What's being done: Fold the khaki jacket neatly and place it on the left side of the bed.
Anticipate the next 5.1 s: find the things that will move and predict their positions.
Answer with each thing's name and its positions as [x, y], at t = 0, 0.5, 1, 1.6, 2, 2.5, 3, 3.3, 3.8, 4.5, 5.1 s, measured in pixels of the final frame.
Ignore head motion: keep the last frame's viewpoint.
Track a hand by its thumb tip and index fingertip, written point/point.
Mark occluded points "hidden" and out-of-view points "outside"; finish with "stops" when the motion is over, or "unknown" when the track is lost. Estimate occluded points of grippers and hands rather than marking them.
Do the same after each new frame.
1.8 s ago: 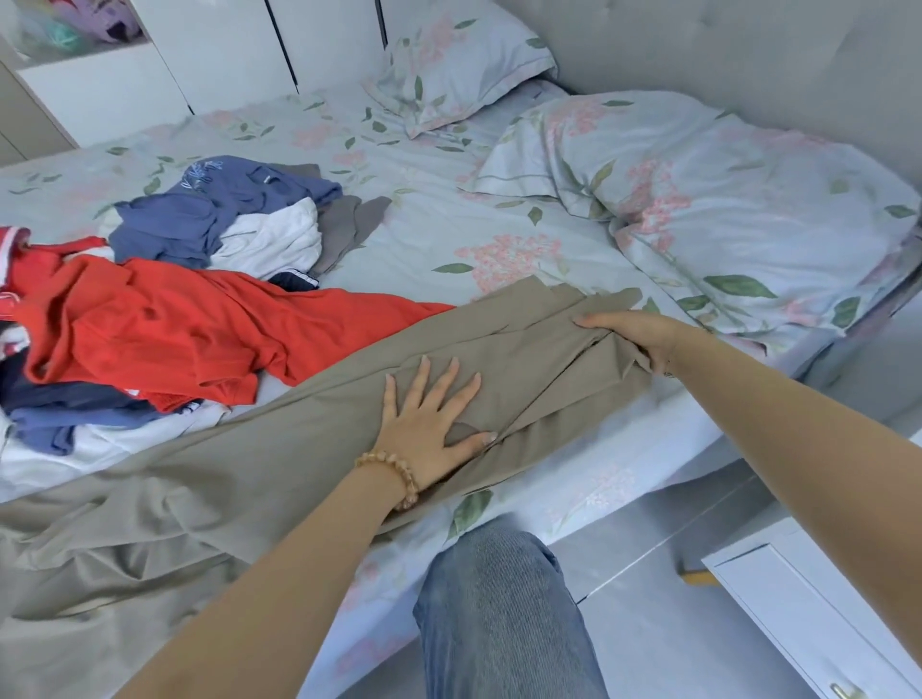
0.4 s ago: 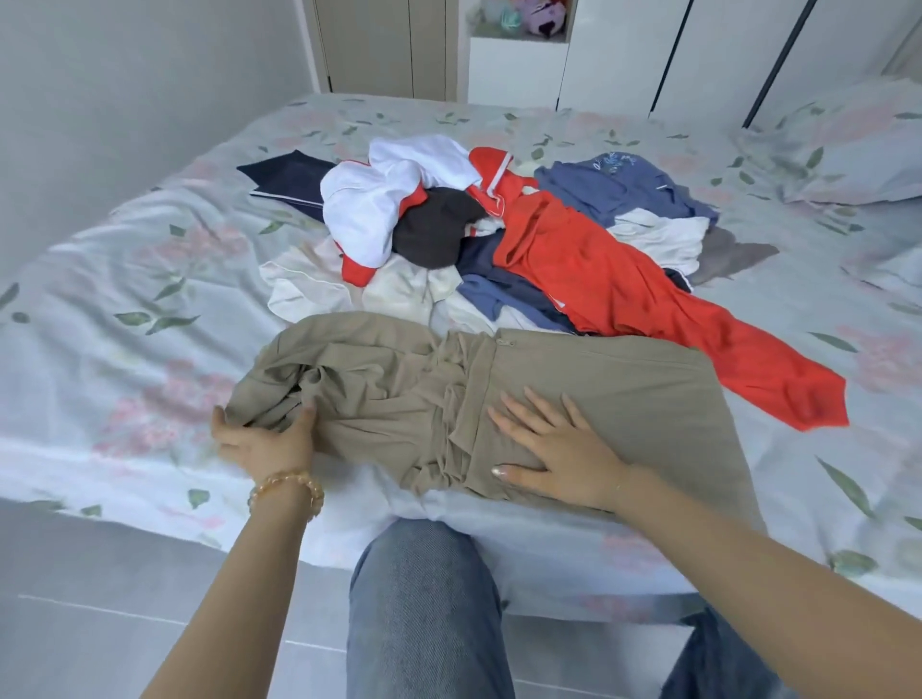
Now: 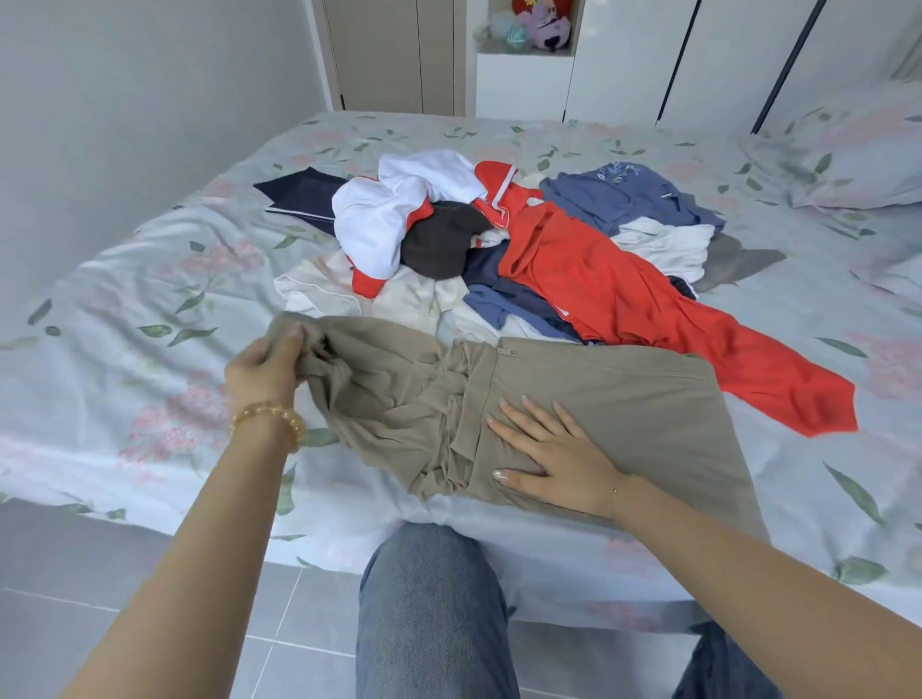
khaki jacket: [497, 411] [634, 434] [569, 419] [605, 408] [655, 395] [594, 329] [536, 413] [540, 413] [547, 428] stops
left hand: [298, 328]/[299, 361] [668, 370]/[658, 364] [455, 389]/[436, 379] [512, 403]/[495, 399] [518, 316]/[532, 324] [510, 315]/[496, 287] [451, 419]/[426, 424] [444, 478]/[435, 497] [414, 508]/[421, 511] [432, 413]/[420, 450] [472, 317]/[473, 344]
right hand: [500, 472]/[488, 414] [706, 439]/[692, 404] [583, 456]/[564, 412] [543, 530]/[562, 410] [582, 374]/[576, 366] [714, 196]/[671, 195] [641, 419]/[652, 423] [600, 505]/[653, 549] [654, 552]/[681, 581] [645, 421]/[660, 448] [627, 341]/[607, 347]

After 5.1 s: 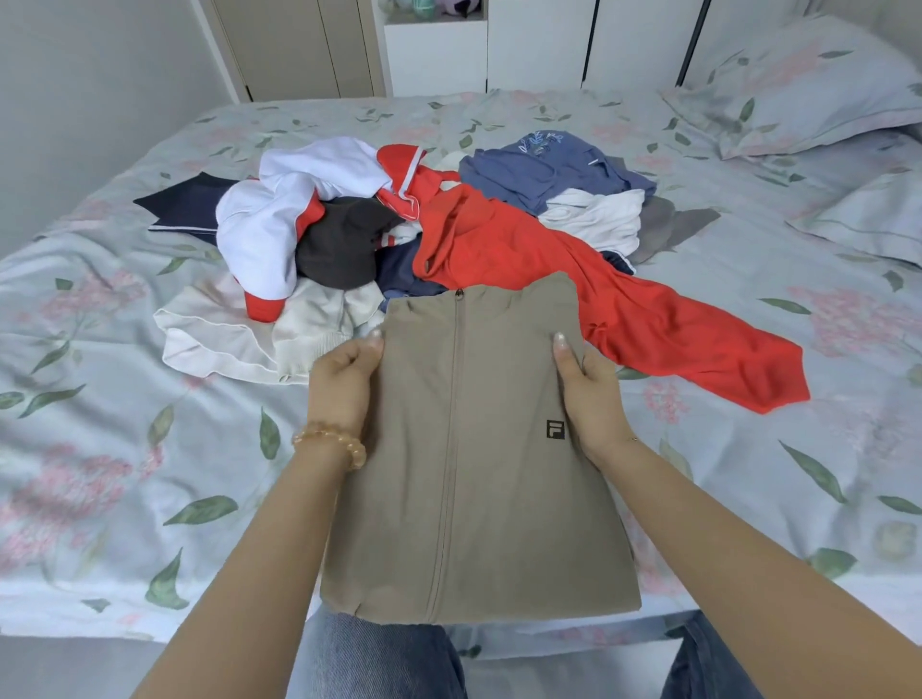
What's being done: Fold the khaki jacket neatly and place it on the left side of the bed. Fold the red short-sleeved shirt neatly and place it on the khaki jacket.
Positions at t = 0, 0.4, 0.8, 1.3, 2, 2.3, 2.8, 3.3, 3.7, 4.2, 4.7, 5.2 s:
khaki jacket: [478, 447] [477, 442] [483, 445] [441, 448] outside outside outside [29, 379] stops
left hand: [375, 336]/[379, 369] [375, 388]/[369, 399] [417, 473]/[424, 496] [360, 448]/[370, 438] outside outside outside outside outside [232, 474]/[226, 403] [475, 423]/[470, 370] [472, 383]/[464, 346]
right hand: [557, 338]/[537, 347] [565, 374]/[563, 402] [541, 437]/[530, 440] [482, 431]/[479, 390] outside outside/[14, 402] outside [33, 522]/[58, 469] [31, 543]/[82, 470] [337, 495]/[350, 417] [584, 401]/[593, 357] [560, 318]/[552, 308]

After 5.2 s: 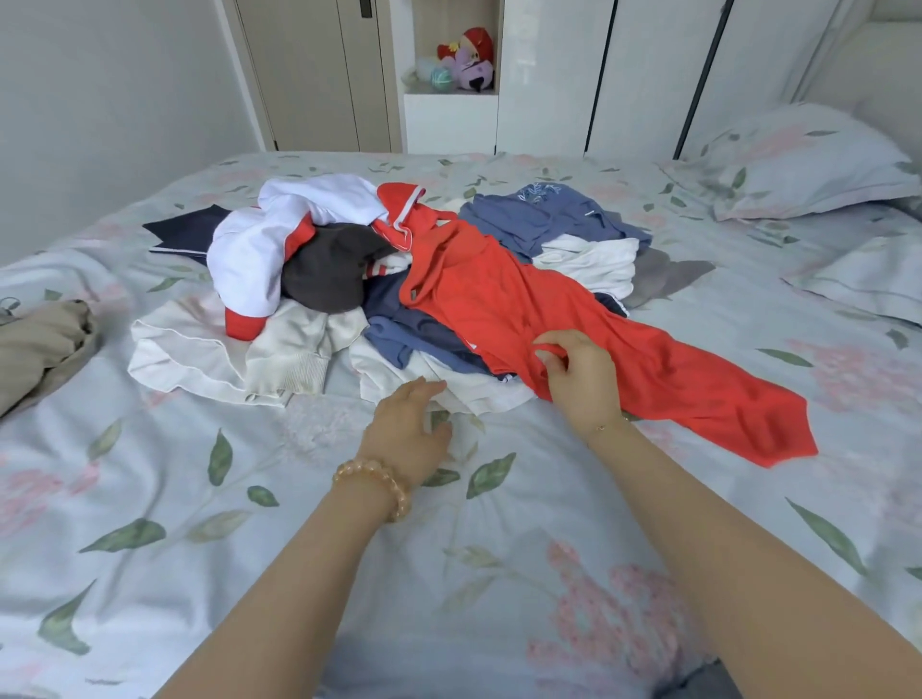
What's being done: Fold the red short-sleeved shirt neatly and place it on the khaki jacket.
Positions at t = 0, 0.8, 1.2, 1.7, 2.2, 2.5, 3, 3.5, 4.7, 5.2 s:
red short-sleeved shirt: [569, 329] [518, 445] [519, 459] [495, 462] [467, 318] [489, 416] [498, 490] [481, 476] outside [743, 322]
left hand: [447, 412]/[442, 373] [425, 459]/[429, 444] [298, 455]/[313, 454] [293, 400]/[308, 387] [374, 472]/[376, 467] [332, 417]/[360, 403] [403, 479]/[371, 458] [354, 391]/[356, 407] unknown
right hand: [546, 352]/[538, 342] [516, 438]/[520, 452] [340, 535]/[380, 500] [384, 380]/[380, 369] outside [653, 243]/[629, 243] [566, 403]/[561, 376] [550, 387]/[549, 399] unknown

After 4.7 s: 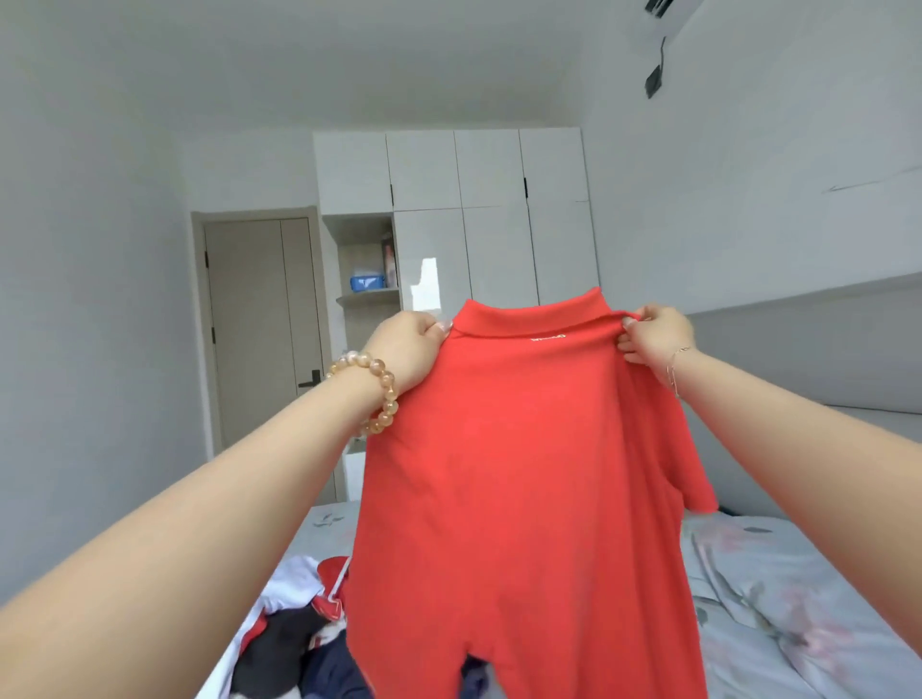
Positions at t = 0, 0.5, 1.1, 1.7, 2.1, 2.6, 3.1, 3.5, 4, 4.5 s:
red short-sleeved shirt: [526, 504] [480, 670] outside outside outside outside outside outside outside outside
left hand: [446, 316]/[435, 349] [371, 569]/[370, 593] outside outside outside outside/[519, 688] [522, 660]/[512, 663] [504, 626]/[497, 629] [500, 634]/[489, 634] [556, 682]/[548, 655]
right hand: [626, 321]/[626, 327] [437, 458]/[431, 457] [313, 696]/[308, 697] outside outside [631, 686]/[631, 667] [632, 654]/[646, 666] [606, 624]/[610, 640] [601, 625]/[617, 649] [588, 641]/[594, 618]

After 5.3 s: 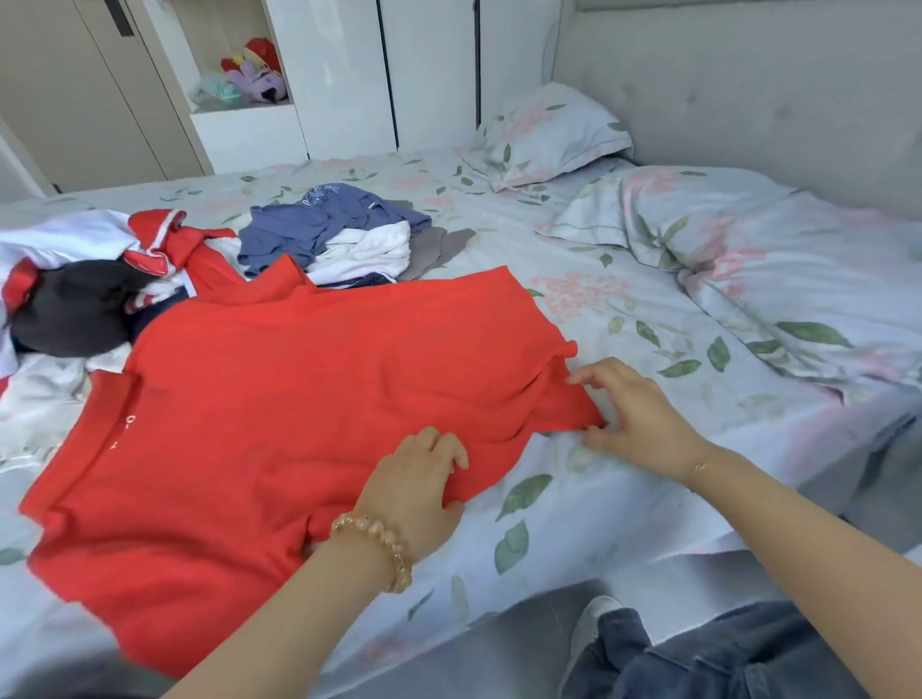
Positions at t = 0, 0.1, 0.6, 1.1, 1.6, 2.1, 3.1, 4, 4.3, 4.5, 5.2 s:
red short-sleeved shirt: [310, 411] [314, 416] [333, 422] [314, 400] [315, 372] [317, 379] [330, 394] [313, 385] [316, 371] [328, 373] [365, 368]
left hand: [458, 497]/[465, 463] [447, 503]/[459, 467] [431, 502]/[442, 500] [415, 431]/[414, 432] [399, 384]/[381, 393] [464, 403]/[450, 368] [61, 551]/[114, 511] [71, 500]/[38, 509] [91, 491]/[26, 476] [72, 490]/[43, 488] [189, 372]/[173, 379]
right hand: [584, 436]/[566, 392] [581, 451]/[553, 413] [657, 452]/[645, 454] [617, 375]/[608, 377] [554, 335]/[574, 351] [480, 388]/[470, 363] [249, 587]/[222, 570] [189, 366]/[195, 345] [248, 467]/[259, 450] [311, 475]/[296, 463] [258, 378]/[290, 389]

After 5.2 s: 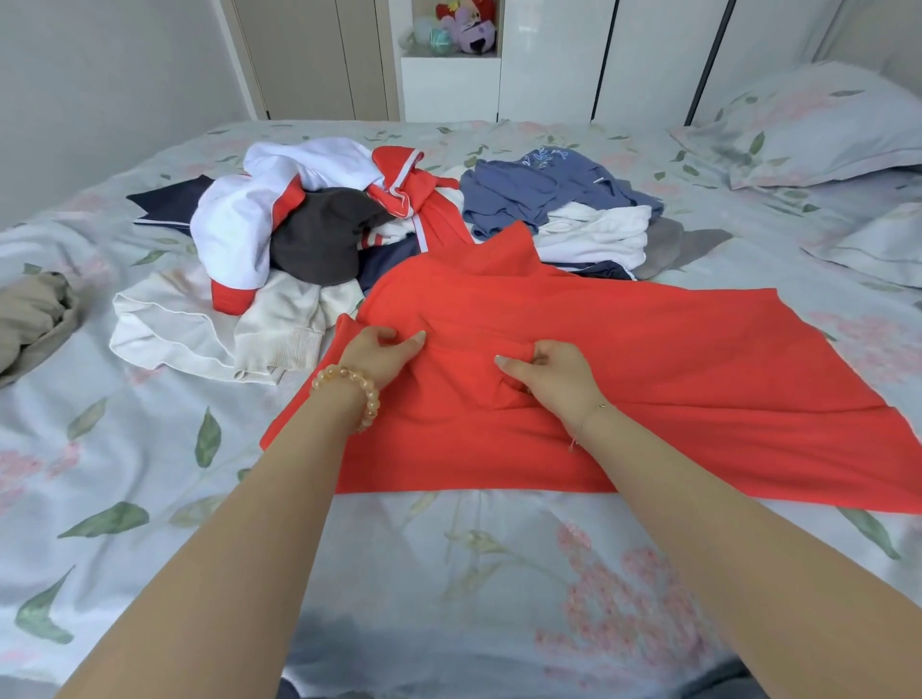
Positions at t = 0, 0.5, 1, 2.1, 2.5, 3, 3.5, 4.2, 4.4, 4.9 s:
red short-sleeved shirt: [598, 375] [598, 380] [580, 379] [556, 412] [581, 425] [592, 440] [570, 437] [594, 454] [567, 456] [550, 453]
left hand: [425, 331]/[397, 331] [379, 399]/[408, 397] [367, 495]/[429, 425] [636, 560]/[670, 474] [626, 542]/[698, 478] [708, 520]/[706, 469] [633, 350]/[625, 320] [667, 423]/[676, 414] [663, 459]/[674, 459] [736, 429]/[712, 414]
right hand: [492, 357]/[524, 379] [518, 429]/[494, 421] [569, 476]/[512, 426] [884, 513]/[850, 442] outside outside/[903, 513] [776, 346]/[751, 318] outside/[917, 415] outside/[912, 463] [840, 415]/[792, 404]

